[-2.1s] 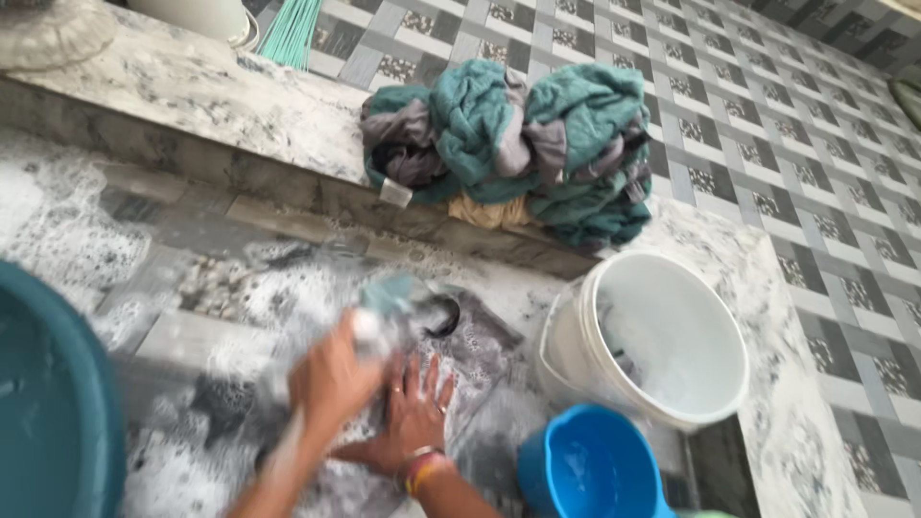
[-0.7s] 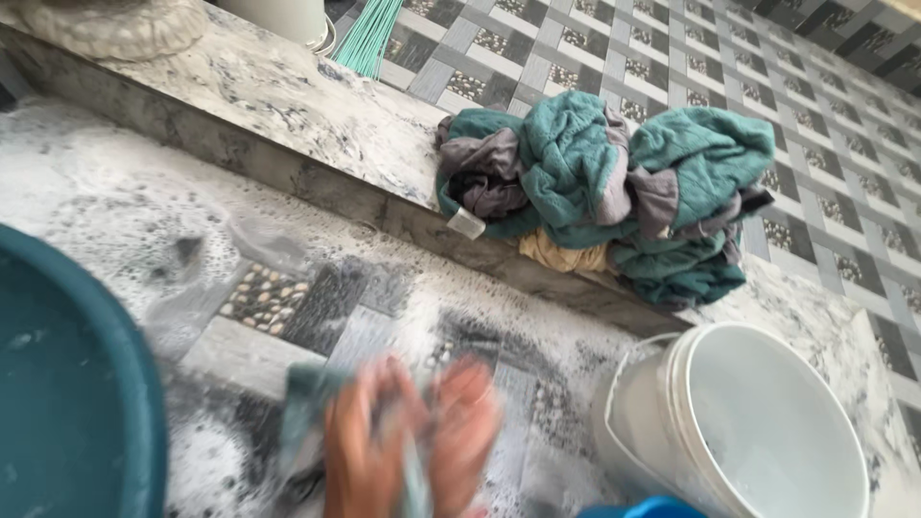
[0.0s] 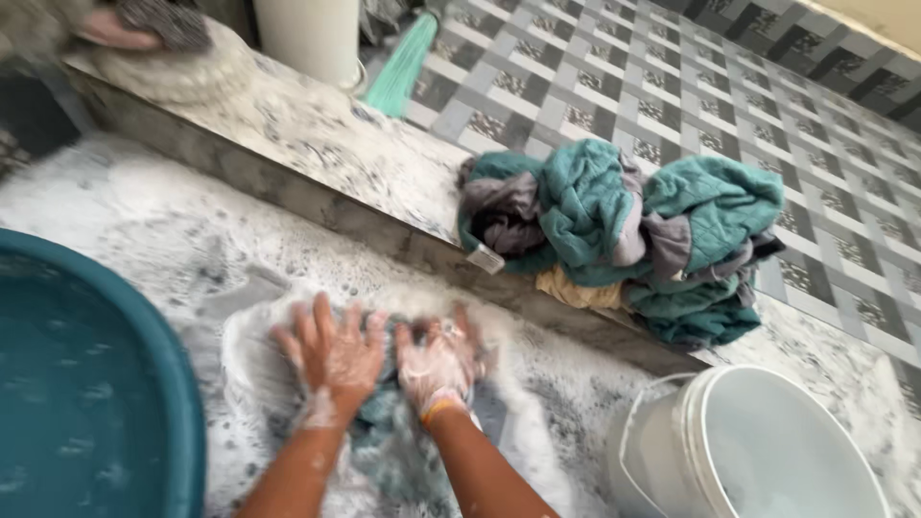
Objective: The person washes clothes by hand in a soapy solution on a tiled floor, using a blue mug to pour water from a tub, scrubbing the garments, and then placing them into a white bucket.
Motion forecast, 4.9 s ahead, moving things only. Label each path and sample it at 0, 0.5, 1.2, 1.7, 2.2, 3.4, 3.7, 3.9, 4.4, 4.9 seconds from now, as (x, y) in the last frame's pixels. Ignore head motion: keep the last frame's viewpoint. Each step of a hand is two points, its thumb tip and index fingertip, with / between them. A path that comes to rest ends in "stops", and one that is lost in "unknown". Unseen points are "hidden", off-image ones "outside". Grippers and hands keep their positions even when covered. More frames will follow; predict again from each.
teal and grey garment: (389, 391) (406, 379) (418, 413) (392, 421) (414, 420) (410, 467) (428, 483) (428, 467) (431, 517) (453, 449)
left hand: (372, 315)/(355, 303) (399, 306)/(383, 306) (409, 307)/(385, 302) (391, 325)/(360, 315) (392, 329)/(386, 339) (340, 382)/(366, 388) (402, 375)/(388, 398) (416, 415)/(440, 375) (468, 423)/(474, 413) (416, 368)/(452, 359)
right hand: (403, 326)/(427, 308) (420, 313)/(428, 314) (426, 329)/(435, 327) (408, 321)/(422, 329) (421, 331)/(437, 317) (486, 430)/(517, 399) (494, 446)/(500, 414) (517, 448)/(522, 408) (517, 450)/(557, 400) (562, 417)/(537, 357)

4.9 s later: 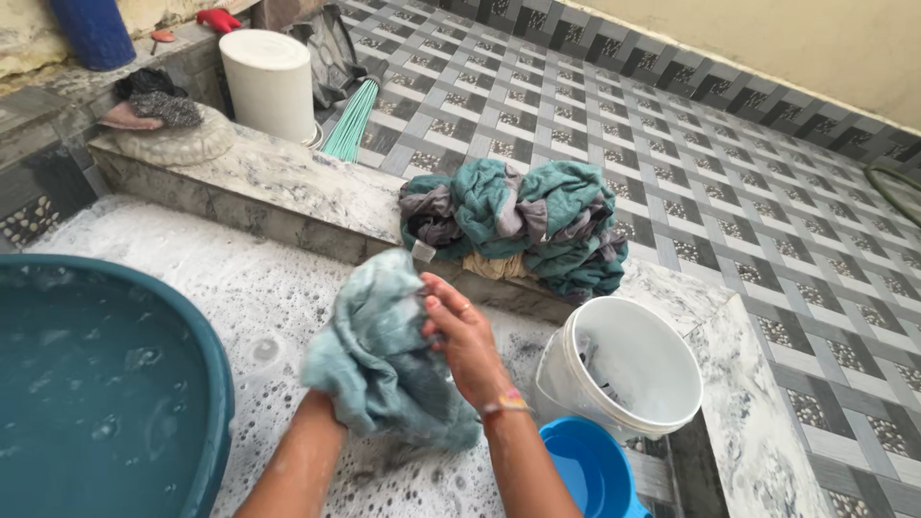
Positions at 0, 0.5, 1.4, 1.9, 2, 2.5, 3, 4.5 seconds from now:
teal and grey garment: (386, 353) (391, 372) (394, 392) (384, 388) (379, 409) (370, 383) (368, 363) (365, 351)
left hand: (357, 312)/(383, 306) (380, 351)/(356, 308) (390, 322)/(389, 313) (385, 336)/(375, 331) (391, 340)/(384, 335) (381, 308)/(371, 317) (381, 300)/(367, 301) (346, 297)/(343, 303)
right hand: (436, 303)/(427, 282) (411, 405)/(458, 321) (417, 342)/(426, 322) (391, 323)/(408, 316) (385, 333)/(400, 324) (383, 324)/(386, 321) (388, 313)/(414, 301) (359, 279)/(369, 283)

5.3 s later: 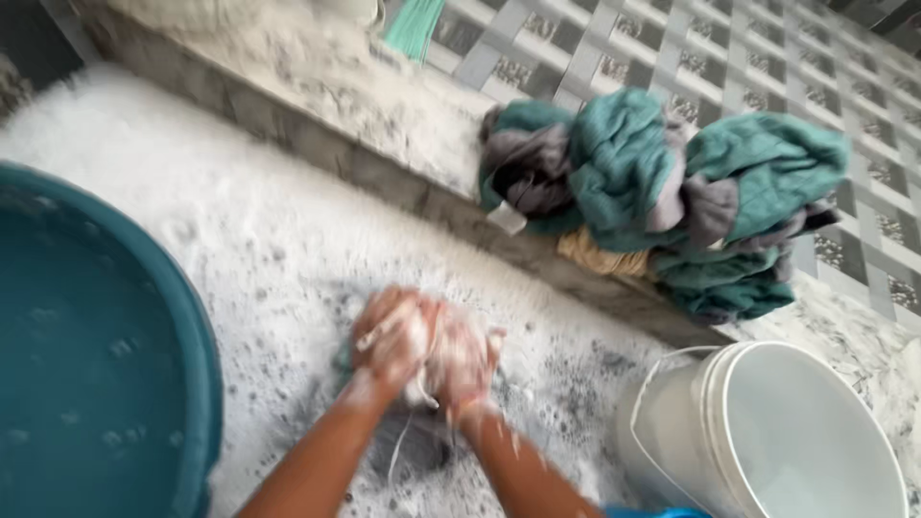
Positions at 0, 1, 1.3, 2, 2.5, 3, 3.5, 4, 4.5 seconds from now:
teal and grey garment: (414, 391) (434, 415) (419, 420) outside (433, 424) (425, 446) (438, 436) outside (403, 503)
left hand: (431, 305)/(419, 308) (413, 361)/(401, 334) (412, 360)/(403, 310) (430, 392)/(409, 384) (433, 345)/(418, 363) (427, 383)/(399, 343) (424, 367)/(412, 368) (446, 400)/(407, 377) (423, 382)/(393, 365)
right hand: (432, 317)/(445, 318) (463, 337)/(459, 353) (443, 344)/(458, 352) (460, 380)/(463, 387) (472, 344)/(470, 351) (450, 362)/(470, 376) (464, 367)/(450, 379) (463, 377)/(470, 376) (429, 391)/(448, 381)

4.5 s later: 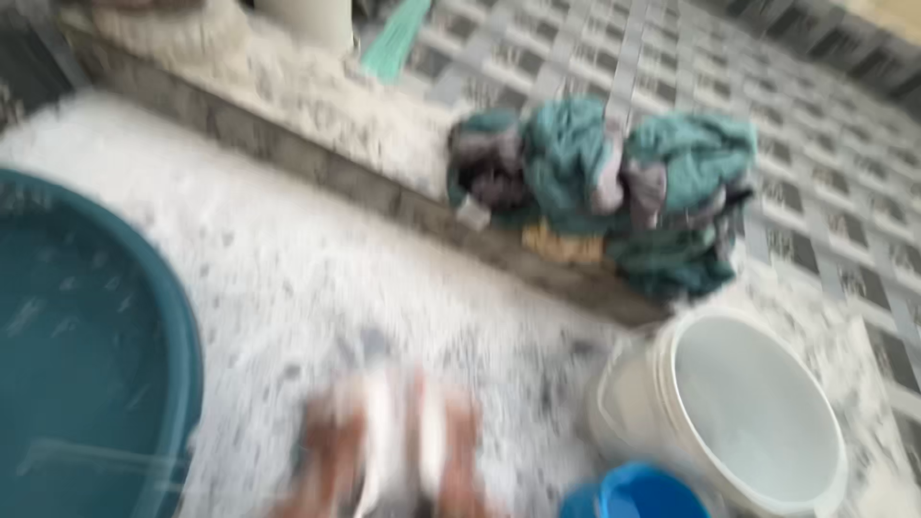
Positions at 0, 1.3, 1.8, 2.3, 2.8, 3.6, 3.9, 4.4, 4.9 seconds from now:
teal and grey garment: (391, 468) (405, 399) (407, 387) (410, 379) (454, 460) (475, 507) outside outside outside
left hand: (410, 356)/(382, 343) (393, 368)/(387, 363) (389, 327)/(383, 345) (378, 315)/(376, 356) (356, 373)/(403, 407) (332, 389)/(385, 385) (550, 508)/(510, 373) (583, 427)/(519, 391) (330, 270)/(394, 297)
right hand: (415, 361)/(434, 356) (431, 374)/(438, 349) (440, 312)/(433, 319) (452, 328)/(478, 319) (522, 439)/(493, 419) (584, 418)/(594, 374) (591, 490)/(562, 332) (561, 483)/(555, 369) (620, 419)/(654, 416)

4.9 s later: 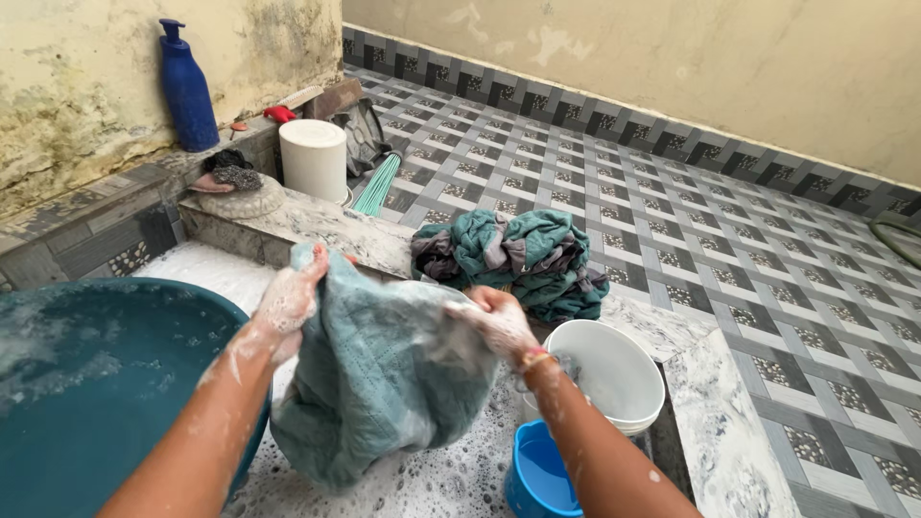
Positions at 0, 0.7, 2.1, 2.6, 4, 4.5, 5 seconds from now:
teal and grey garment: (381, 367) (338, 364) (380, 386) (390, 361) (407, 286) (377, 339) (429, 383)
left hand: (321, 249)/(344, 265) (300, 274)/(310, 268) (344, 300)/(348, 289) (376, 306)/(362, 279) (395, 176)/(388, 159) (367, 158)/(390, 166) (396, 240)/(464, 216)
right hand: (447, 311)/(469, 313) (417, 326)/(434, 292) (394, 323)/(390, 294) (445, 273)/(447, 256) (455, 178)/(448, 180) (384, 238)/(379, 194) (417, 280)/(394, 266)

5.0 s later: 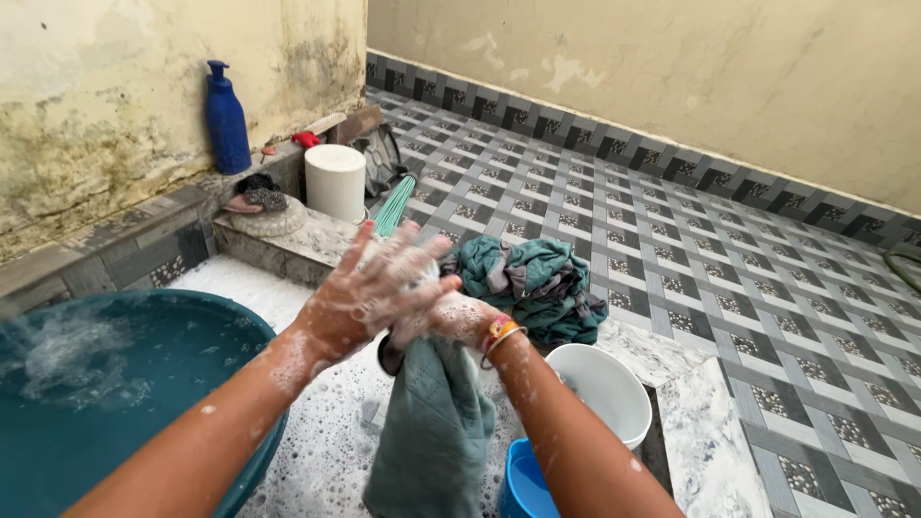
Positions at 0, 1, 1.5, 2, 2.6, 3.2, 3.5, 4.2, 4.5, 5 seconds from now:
teal and grey garment: (429, 410) (411, 391) (414, 413) (391, 368) (403, 386) (384, 393) (371, 379) (381, 372) (374, 368) (362, 371)
left hand: (402, 291)/(456, 275) (392, 329)/(375, 291) (365, 312)/(393, 302) (363, 360)/(363, 357) (385, 320)/(360, 288) (364, 324)/(374, 317) (354, 358)/(355, 351) (369, 335)/(412, 302) (370, 321)/(389, 305) (378, 353)/(381, 347)
right hand: (426, 315)/(406, 302) (394, 324)/(404, 298) (361, 378)/(359, 350) (363, 357)/(375, 311) (395, 326)/(407, 305) (378, 383)/(367, 333) (355, 376)/(365, 327) (383, 346)/(388, 318) (371, 364)/(373, 326) (379, 330)/(388, 292)

